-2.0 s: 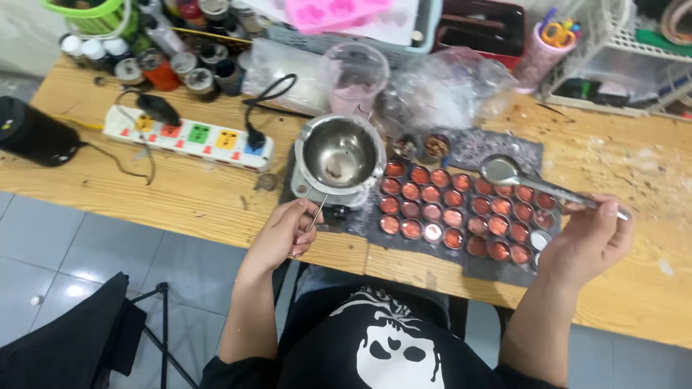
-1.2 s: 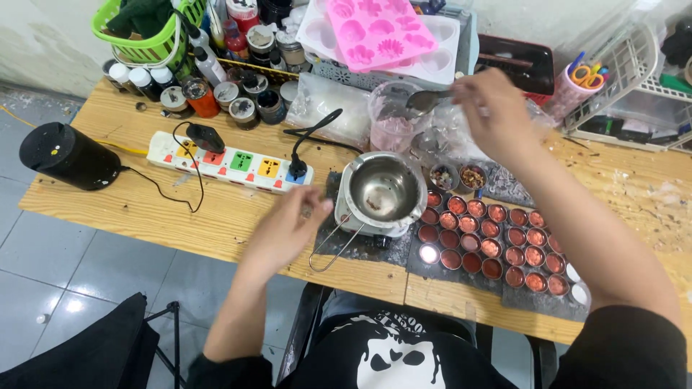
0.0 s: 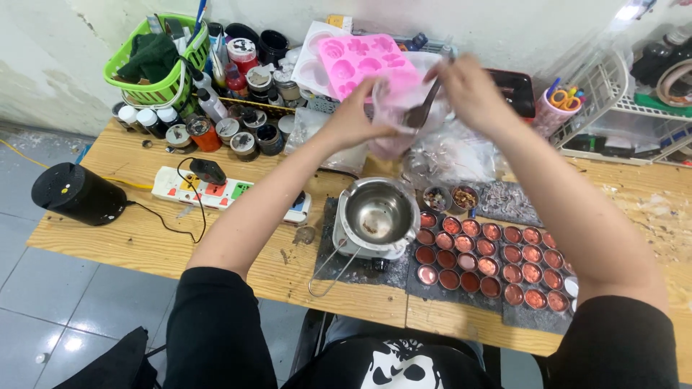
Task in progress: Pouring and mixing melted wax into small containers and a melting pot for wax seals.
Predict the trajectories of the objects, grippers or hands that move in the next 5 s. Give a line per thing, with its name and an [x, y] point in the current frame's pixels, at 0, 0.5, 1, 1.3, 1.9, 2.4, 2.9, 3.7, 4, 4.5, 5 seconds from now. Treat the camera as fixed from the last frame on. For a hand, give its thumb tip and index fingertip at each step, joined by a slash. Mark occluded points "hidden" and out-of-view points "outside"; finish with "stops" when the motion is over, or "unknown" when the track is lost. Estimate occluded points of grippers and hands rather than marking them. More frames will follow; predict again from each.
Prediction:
metal spoon: [429, 97] [597, 115] [664, 218] [676, 227] outside [610, 235] [585, 226] [553, 214] [550, 213] [560, 213] [547, 220]
clear plastic cup of pink wax: [400, 117] [548, 131] [580, 225] [583, 234] [573, 173] [538, 215] [527, 239] [531, 224] [529, 222] [528, 212] [522, 220]
left hand: [396, 136]/[387, 81] [569, 144]/[534, 59] [577, 286]/[565, 184] [582, 287]/[589, 205] [565, 241]/[513, 192] [470, 198]/[494, 176] [479, 217]/[496, 190] [482, 219]/[482, 187] [480, 217]/[479, 187] [476, 210]/[475, 181] [473, 211]/[472, 182]
right hand: [439, 64]/[430, 83] outside/[657, 65] outside/[679, 198] outside outside [650, 262]/[642, 243] [609, 278]/[599, 240] [599, 252]/[601, 244] [590, 245]/[590, 239] [594, 237]/[593, 227] [573, 243]/[575, 242]

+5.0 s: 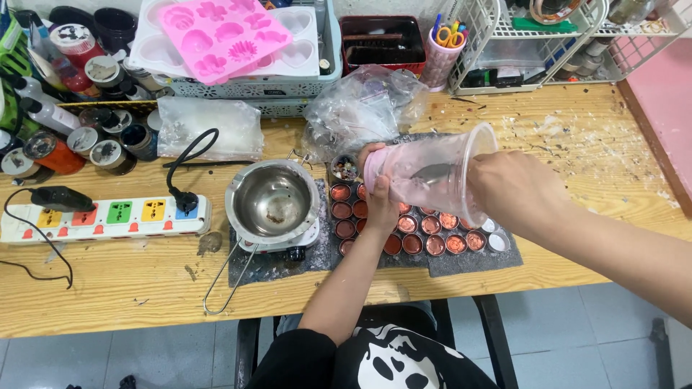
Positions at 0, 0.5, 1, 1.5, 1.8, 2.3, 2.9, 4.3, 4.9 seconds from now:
metal spoon: [452, 170] [451, 172] [434, 174] [467, 168] [427, 133] [277, 173] [541, 119] [506, 171] hidden
clear plastic cup of pink wax: [432, 174] [435, 173] [441, 177] [440, 164] [423, 155] [419, 130] [429, 135] [428, 168] [424, 184]
left hand: [378, 179]/[376, 145] [383, 172]/[381, 146] [382, 162]/[390, 145] [375, 166]/[390, 152] [368, 173]/[390, 154] [368, 171]/[394, 154] [373, 165]/[400, 152] [368, 161]/[402, 139] [369, 167]/[407, 151]
right hand: [479, 188]/[481, 186] [462, 199]/[455, 190] [458, 195]/[456, 190] [470, 169]/[477, 177] [446, 139]/[443, 145] [317, 169]/[315, 162] [559, 146]/[546, 151] [524, 184]/[534, 184] [470, 197]/[476, 177]

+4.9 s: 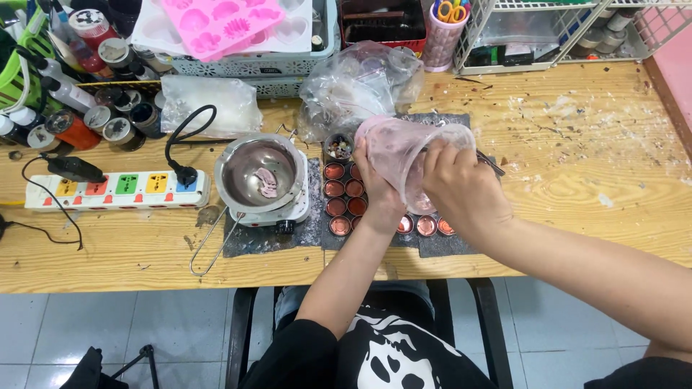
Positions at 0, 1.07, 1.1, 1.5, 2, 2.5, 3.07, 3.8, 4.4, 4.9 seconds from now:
metal spoon: hidden hidden hidden hidden [430, 170] [387, 126] [270, 153] [425, 120] hidden hidden
clear plastic cup of pink wax: [411, 158] [414, 160] [415, 159] [418, 154] [411, 153] [398, 148] [421, 134] [404, 155] stops
left hand: [356, 140]/[395, 124] [361, 139]/[403, 129] [362, 137]/[404, 128] [368, 128]/[410, 126] [359, 132]/[389, 123] [346, 142]/[378, 118] [384, 144]/[401, 137] [356, 146]/[385, 129] [348, 152]/[389, 128] [356, 149]/[392, 131]
right hand: [449, 166]/[454, 145] [439, 174]/[440, 170] [440, 173]/[441, 169] [436, 168]/[434, 157] [438, 168]/[440, 172] [392, 130]/[407, 150] [294, 152]/[301, 150] [454, 140]/[459, 133] [430, 159]/[436, 156] [415, 166]/[417, 153]

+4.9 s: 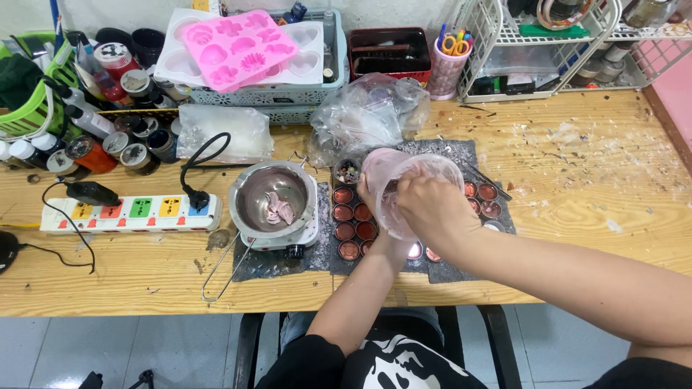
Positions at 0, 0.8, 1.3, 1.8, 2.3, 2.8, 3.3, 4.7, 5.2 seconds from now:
metal spoon: hidden hidden hidden hidden hidden hidden hidden [415, 195] [334, 171]
clear plastic cup of pink wax: [409, 188] [409, 189] [412, 188] [416, 191] [408, 190] [399, 192] [398, 198] [399, 182] [407, 191]
left hand: [361, 178]/[396, 161] [357, 178]/[401, 158] [360, 173]/[400, 154] [363, 174]/[406, 163] [357, 176]/[393, 162] [351, 179]/[387, 163] [354, 183]/[387, 169] [349, 173]/[388, 158] [357, 171]/[380, 164]
right hand: [419, 196]/[420, 184] [423, 194]/[423, 184] [437, 195]/[437, 184] [446, 196]/[450, 190] [435, 190]/[442, 185] [411, 201]/[416, 194] [407, 210]/[411, 202] [418, 202]/[434, 216] [338, 178]/[354, 189]

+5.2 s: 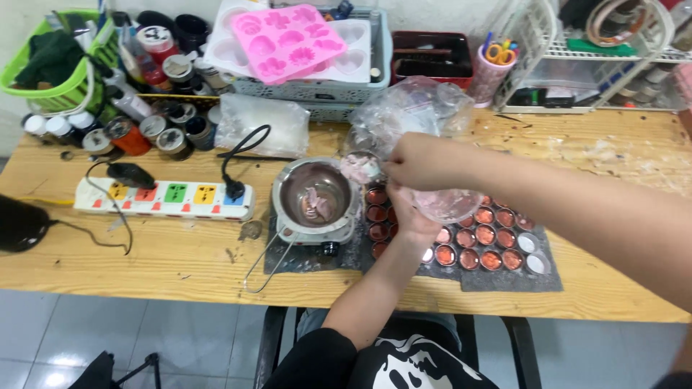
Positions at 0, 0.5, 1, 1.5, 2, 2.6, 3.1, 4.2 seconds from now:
metal spoon: [381, 165] [323, 181] [357, 154] [448, 188] [467, 195] [488, 203] [443, 193] hidden
clear plastic cup of pink wax: [443, 192] [453, 177] [445, 196] [435, 193] [425, 194] [441, 194] [433, 195] [430, 193]
left hand: [394, 168]/[418, 163] [445, 189]/[476, 188] [396, 170]/[428, 159] [387, 175]/[421, 164] [378, 184]/[415, 166] [396, 171]/[433, 165] [388, 176]/[428, 165] [385, 175]/[416, 163]
right hand: [385, 173]/[398, 186] [350, 184]/[345, 165] [371, 158]/[374, 158] [476, 205]/[478, 201] [455, 206]/[458, 200] [442, 212]/[444, 209] [471, 204]/[472, 196] [456, 209]/[457, 201]

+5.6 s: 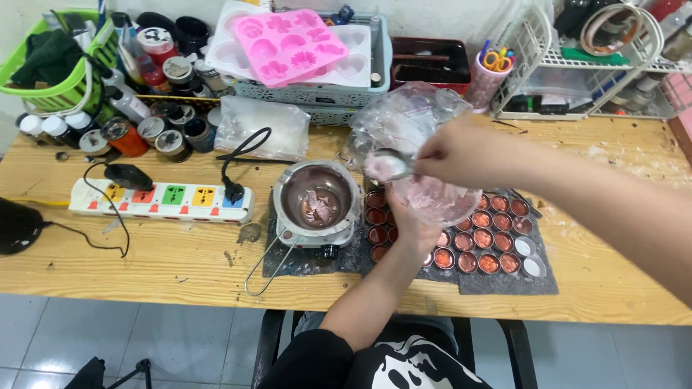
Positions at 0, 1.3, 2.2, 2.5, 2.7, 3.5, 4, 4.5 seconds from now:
metal spoon: [409, 165] hidden hidden hidden [455, 209] [457, 203] [398, 165] [332, 177]
clear plastic cup of pink wax: [435, 190] [447, 195] [454, 202] [450, 202] [448, 202] [437, 190] [445, 199] [452, 175]
left hand: [387, 183]/[423, 165] [397, 180]/[435, 168] [425, 185]/[419, 175] [405, 182]/[441, 176] [411, 177]/[428, 173] [388, 174]/[420, 162] [396, 180]/[432, 165] [399, 181]/[424, 171]
right hand: [419, 174]/[422, 183] [475, 208]/[479, 192] [478, 222]/[478, 221] [471, 217]/[468, 210] [479, 223]/[476, 213] [459, 210]/[460, 217] [406, 172]/[405, 174] [369, 187]/[341, 152]

